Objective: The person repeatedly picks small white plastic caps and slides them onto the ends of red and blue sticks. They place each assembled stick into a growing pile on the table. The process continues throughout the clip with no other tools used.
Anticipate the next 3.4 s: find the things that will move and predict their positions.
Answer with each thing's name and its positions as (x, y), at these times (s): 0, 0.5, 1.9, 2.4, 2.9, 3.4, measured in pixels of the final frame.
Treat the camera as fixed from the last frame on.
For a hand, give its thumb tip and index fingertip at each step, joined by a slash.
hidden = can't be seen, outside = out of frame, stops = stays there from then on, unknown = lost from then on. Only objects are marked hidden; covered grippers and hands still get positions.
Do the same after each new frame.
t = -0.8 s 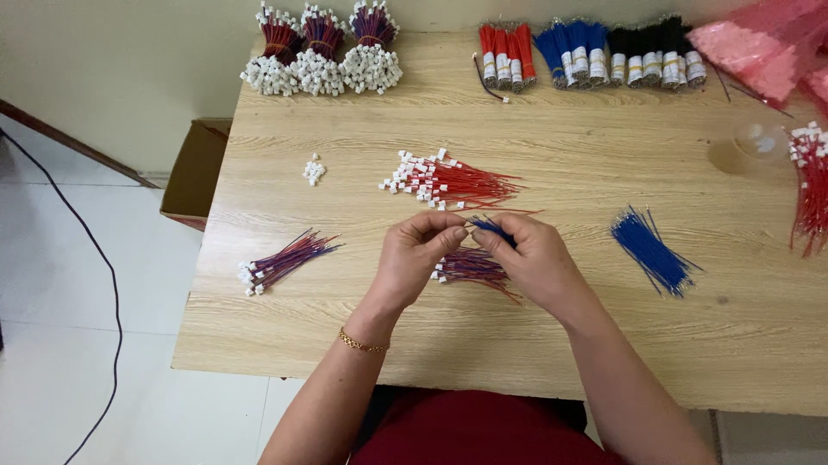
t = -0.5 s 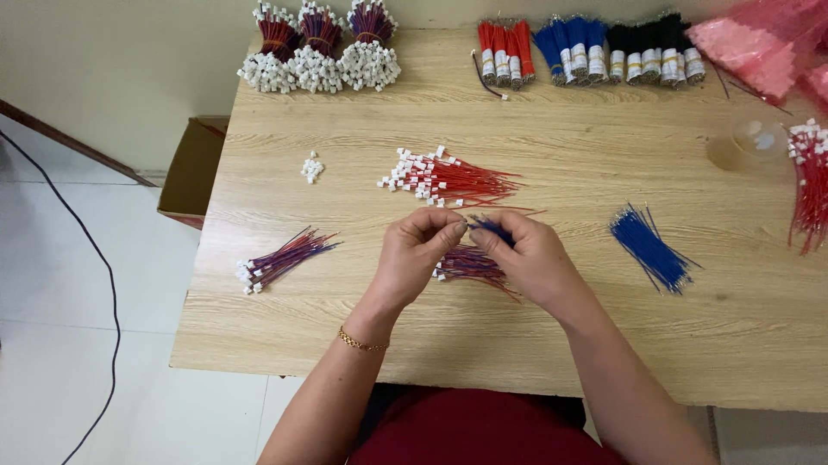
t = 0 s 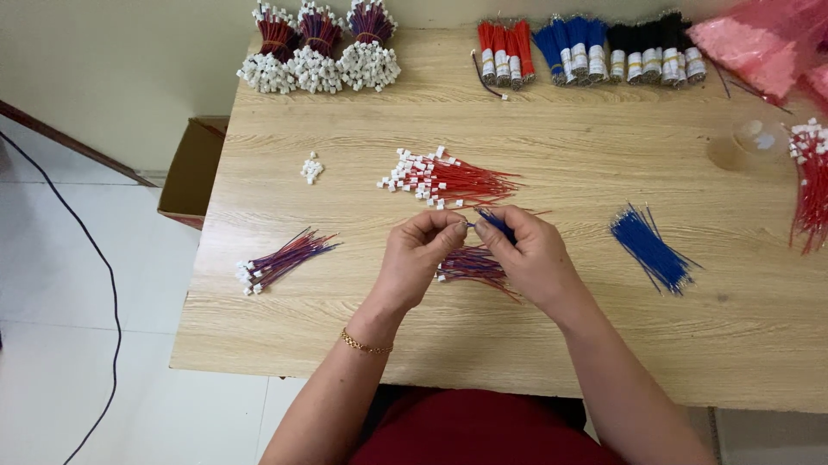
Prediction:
bunch of blue wires: (497, 226) (501, 226) (489, 234) (524, 204) (523, 199) (522, 213)
red wire with white cap: (458, 226) (461, 228) (460, 232) (463, 245) hidden hidden
left hand: (465, 228)/(465, 224) (470, 230)/(470, 224) (461, 239)/(461, 227) (451, 243)/(453, 232) (462, 208)/(462, 198) (464, 206)/(462, 208)
right hand: (478, 224)/(475, 225) (480, 229)/(483, 222) (476, 236)/(482, 235) (511, 201)/(504, 215) (515, 200)/(513, 209) (502, 216)/(503, 213)

